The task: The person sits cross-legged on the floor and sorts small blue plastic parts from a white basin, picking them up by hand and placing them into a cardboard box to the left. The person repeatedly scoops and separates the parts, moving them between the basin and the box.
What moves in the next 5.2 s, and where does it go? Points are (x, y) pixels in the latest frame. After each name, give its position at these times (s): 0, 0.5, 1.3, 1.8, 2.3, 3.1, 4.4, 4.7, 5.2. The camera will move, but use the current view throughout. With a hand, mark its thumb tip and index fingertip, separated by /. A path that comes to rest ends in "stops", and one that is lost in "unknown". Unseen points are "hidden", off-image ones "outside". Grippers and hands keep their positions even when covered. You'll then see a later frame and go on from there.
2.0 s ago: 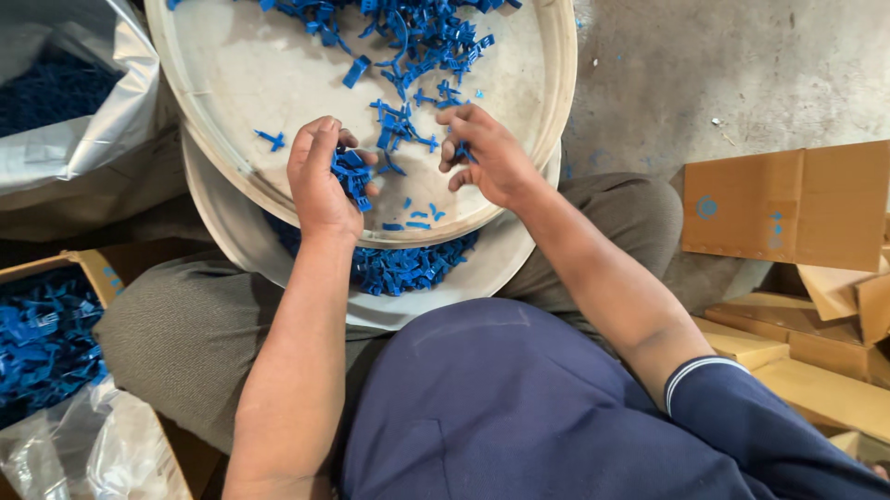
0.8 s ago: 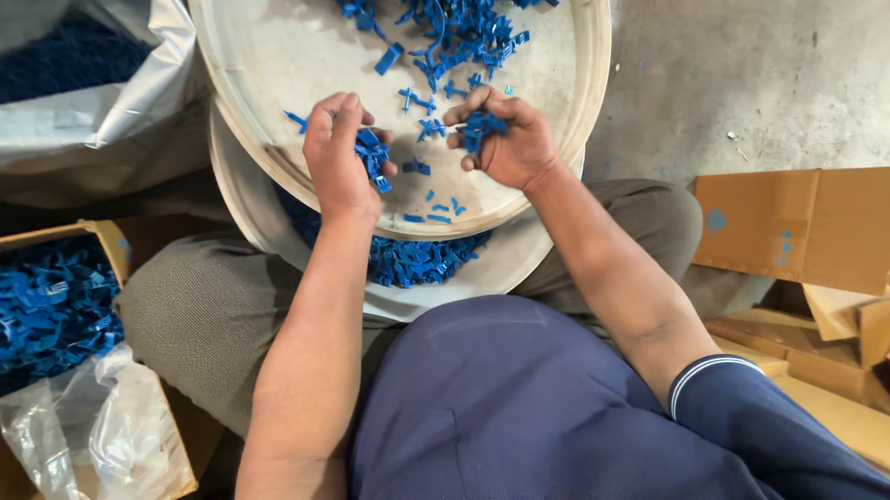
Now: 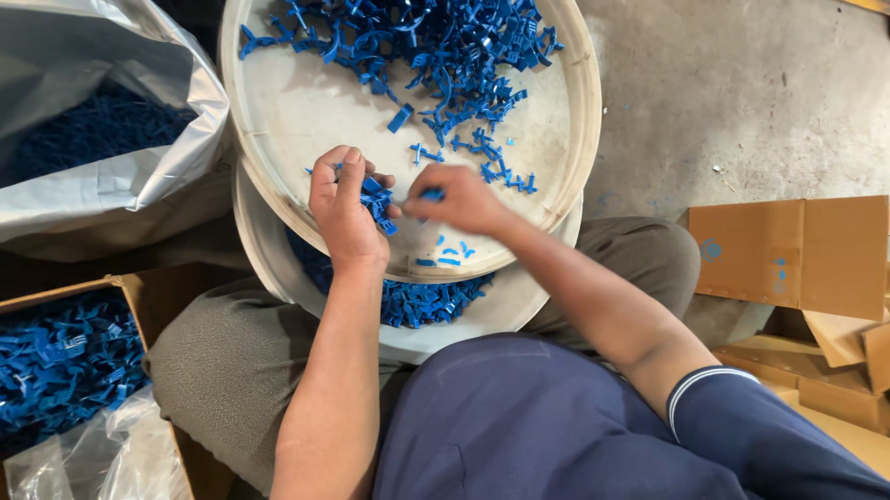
handful of small blue plastic parts: (375, 203) (381, 204) (387, 202) (453, 226) (469, 273) hidden hidden hidden hidden
handful of small blue plastic parts: (431, 196) (410, 116) (492, 126) (469, 245) (483, 267) hidden hidden hidden hidden
handful of small blue plastic parts: hidden hidden hidden hidden hidden (451, 150) (447, 217) (427, 215) (421, 193)
left hand: (352, 152)/(354, 151) (356, 155)/(355, 151) (366, 154)/(367, 156) (448, 187)/(446, 175) (499, 254)/(492, 243) (377, 175)/(330, 125) (401, 225)/(407, 196) (413, 216)/(415, 204) (396, 190)/(394, 164)
right hand: (413, 201)/(419, 200) (396, 126)/(407, 114) (479, 130)/(491, 131) (487, 201)/(463, 217) (487, 228)/(462, 235) (482, 153)/(494, 116) (488, 224)/(485, 166) (431, 227)/(423, 186) (423, 226)/(414, 177)

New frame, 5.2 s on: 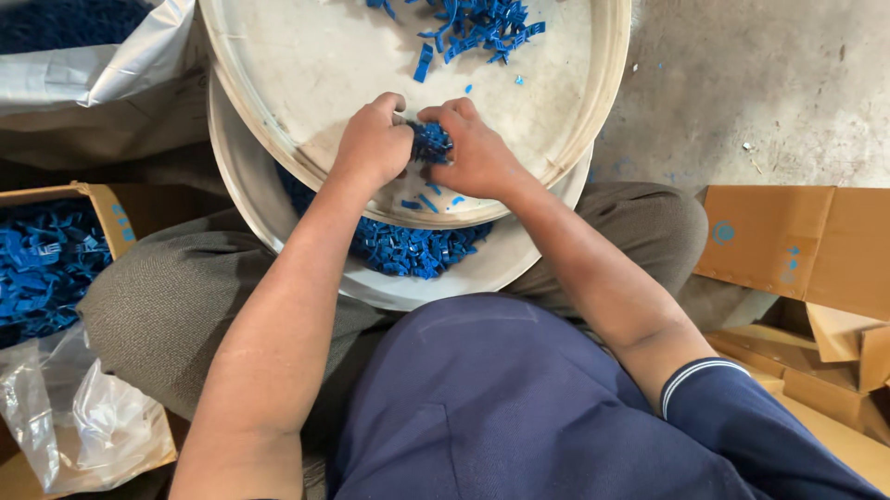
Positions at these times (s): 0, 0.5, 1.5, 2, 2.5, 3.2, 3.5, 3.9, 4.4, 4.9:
handful of small blue plastic parts: (430, 142) (436, 136) (370, 94) (383, 106) (388, 106) (406, 120) (407, 127) (378, 99) outside hidden
left hand: (403, 134)/(404, 106) (425, 111)/(426, 118) (361, 36)/(372, 46) (381, 50)/(386, 72) (392, 54)/(395, 78) (413, 71)/(413, 98) (412, 70)/(413, 105) (369, 35)/(378, 42) outside (440, 177)/(435, 143)
right hand: (428, 176)/(423, 120) (427, 152)/(428, 125) (396, 196)/(394, 164) (432, 173)/(429, 162) (438, 192)/(422, 151) (438, 165)/(439, 152) (439, 145)/(437, 132) (499, 17)/outside (579, 49)/(592, 6) (556, 29)/outside

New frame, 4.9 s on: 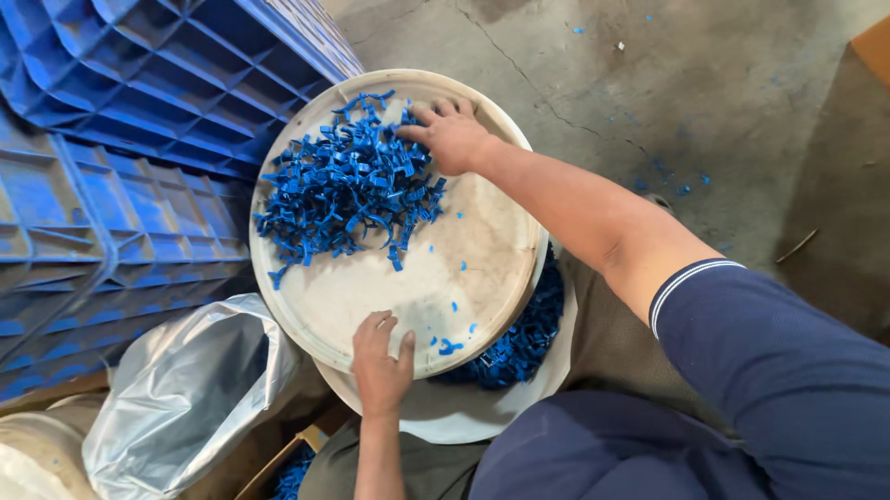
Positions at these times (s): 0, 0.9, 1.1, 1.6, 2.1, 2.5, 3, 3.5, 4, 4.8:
handful of small blue plastic parts: hidden hidden hidden hidden (377, 280) (385, 279) (400, 286) (397, 277) (394, 278) (389, 286)
left hand: (413, 336)/(395, 319) (394, 289)/(371, 284) (416, 293)/(397, 270) (426, 291)/(418, 279) (396, 291)/(383, 273) (384, 280)/(384, 273) (398, 284)/(399, 268) stops
right hand: (433, 168)/(398, 133) (437, 204)/(439, 194) (446, 194)/(438, 189) (454, 228)/(439, 212) (456, 204)/(456, 196) (477, 185)/(464, 168) (441, 245)/(453, 230) (468, 223)/(483, 209) (463, 236)/(468, 232) (448, 245)/(444, 230)

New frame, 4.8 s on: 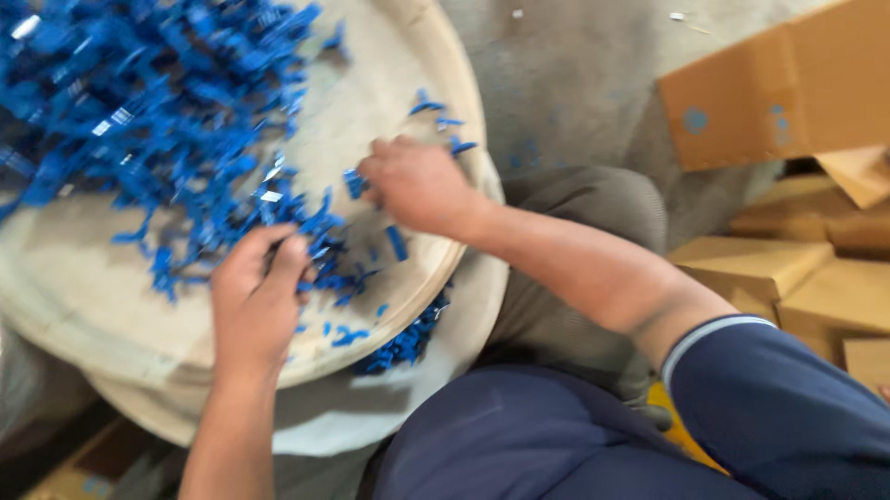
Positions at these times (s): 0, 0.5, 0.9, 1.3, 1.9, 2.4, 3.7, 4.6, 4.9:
handful of small blue plastic parts: (289, 250) (289, 254) (299, 267) (318, 267) (294, 269) (311, 264) (181, 298) hidden hidden
left hand: (304, 242)/(308, 233) (292, 242)/(297, 237) (304, 245)/(308, 236) (315, 244)/(327, 245) (292, 245)/(299, 246) (318, 253)/(308, 227) (127, 263)/(138, 261) (299, 257)/(293, 253) (311, 251)/(306, 274)
right hand: (374, 202)/(373, 182) (444, 97)/(436, 105) (450, 140)/(462, 135) (376, 167)/(363, 187) (389, 187)/(397, 152) (368, 220)/(379, 209) (416, 200)/(405, 191) (391, 226)/(383, 224) (368, 248)/(362, 255)

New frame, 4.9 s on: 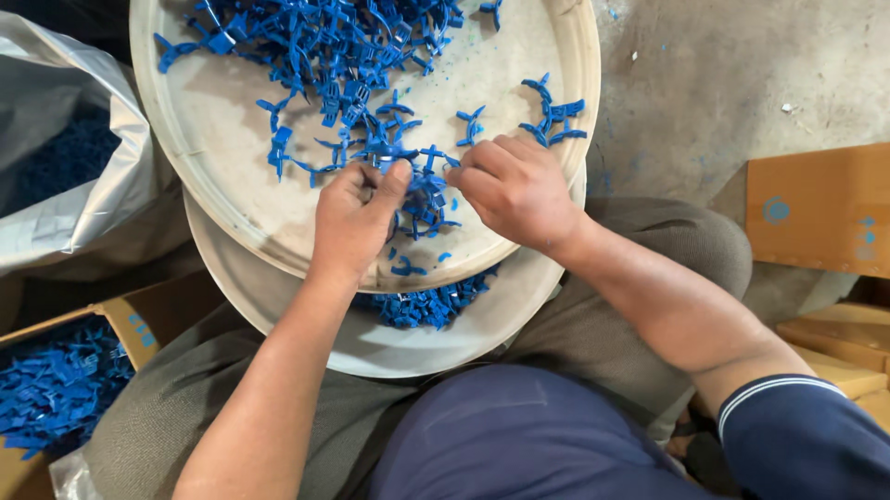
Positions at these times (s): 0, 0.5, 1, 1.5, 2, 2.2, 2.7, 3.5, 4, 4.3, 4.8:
handful of small blue plastic parts: hidden (387, 184) (369, 188) (347, 191) (384, 193) (397, 194) (412, 220) (360, 187) (390, 209) (390, 201) (389, 185)
left hand: (402, 169)/(385, 193) (429, 186)/(429, 188) (443, 238)/(423, 247) (353, 134)/(358, 162) (421, 180)/(419, 211) (430, 178)/(430, 201) (429, 232)/(433, 239) (407, 177)/(393, 185) (421, 222)/(410, 203) (432, 219)/(414, 228) (423, 164)/(413, 181)
right hand: (460, 179)/(454, 182) (454, 214)/(452, 208) (438, 233)/(434, 216) (505, 133)/(508, 96) (459, 167)/(461, 152) (438, 216)/(443, 198) (429, 232)/(430, 206) (443, 211)/(442, 199) (448, 220)/(444, 208) (439, 209)/(434, 197) (432, 197)/(433, 186)

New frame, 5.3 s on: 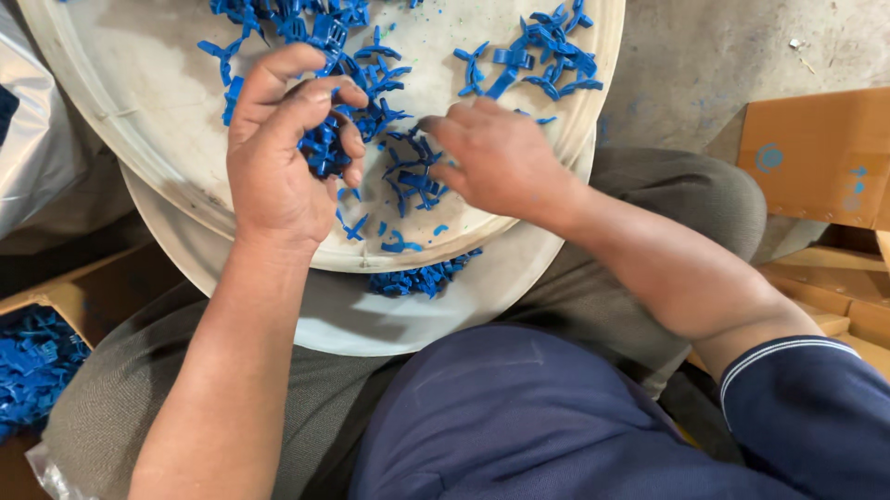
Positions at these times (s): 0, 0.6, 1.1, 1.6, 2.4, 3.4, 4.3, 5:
handful of small blue plastic parts: (323, 143) (362, 144) (346, 138) (348, 149) (352, 166) (351, 154) (296, 129) (258, 150)
left hand: (316, 99)/(313, 66) (402, 137)/(384, 135) (388, 118)/(373, 124) (419, 138)/(414, 177) (373, 124)/(353, 121) (376, 105)/(368, 107) (261, 49)/(282, 60) (287, 104)/(267, 119)
right hand: (438, 169)/(431, 125) (437, 154)/(430, 123) (418, 148)/(416, 132) (420, 115)/(435, 99) (498, 127)/(487, 113) (459, 200)/(445, 178) (426, 208)/(411, 188) (347, 182)/(362, 166)

